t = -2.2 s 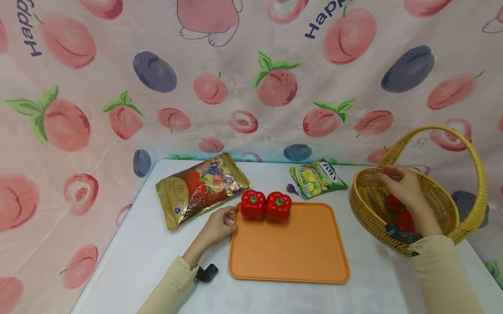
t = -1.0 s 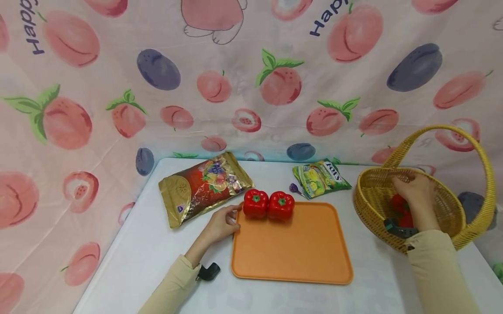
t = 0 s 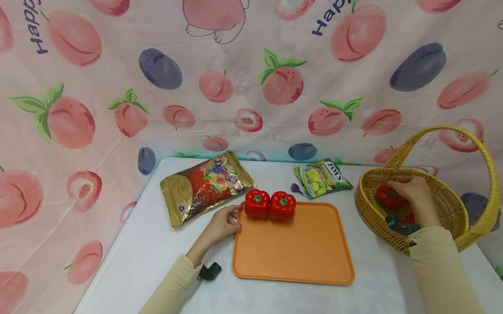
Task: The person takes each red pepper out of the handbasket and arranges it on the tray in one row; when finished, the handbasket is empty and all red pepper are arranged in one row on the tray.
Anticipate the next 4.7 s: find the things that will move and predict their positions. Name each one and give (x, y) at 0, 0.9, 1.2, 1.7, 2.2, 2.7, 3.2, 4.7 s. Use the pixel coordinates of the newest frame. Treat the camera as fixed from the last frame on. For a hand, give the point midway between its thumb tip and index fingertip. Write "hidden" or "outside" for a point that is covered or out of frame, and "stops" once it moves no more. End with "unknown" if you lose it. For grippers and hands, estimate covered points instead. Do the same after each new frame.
red bell pepper: (390, 196) (391, 190) (389, 189) (386, 187) (380, 183) (361, 187) (335, 200) (312, 211)
right hand: (394, 182) (397, 177) (397, 176) (395, 174) (390, 170) (369, 174) (342, 187) (320, 200)

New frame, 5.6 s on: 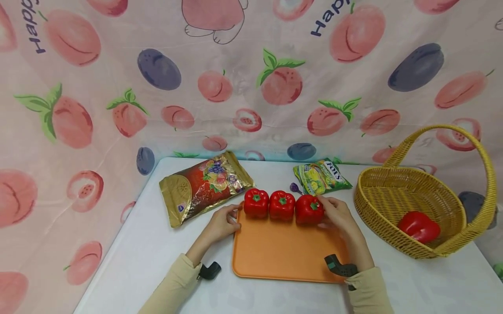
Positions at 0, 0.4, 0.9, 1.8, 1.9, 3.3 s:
right hand: (319, 198) (324, 195) (337, 190) (382, 178) (386, 178) unknown

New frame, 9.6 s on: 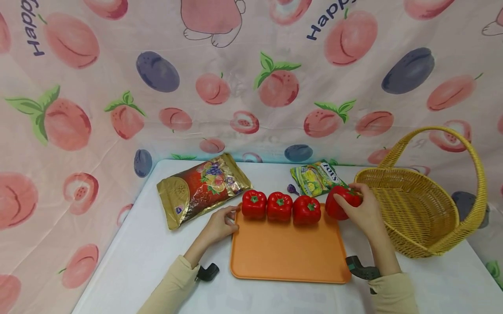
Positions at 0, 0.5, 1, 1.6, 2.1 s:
red bell pepper: (342, 202) (337, 207) (335, 210) (333, 210) (332, 214)
right hand: (344, 189) (336, 196) stops

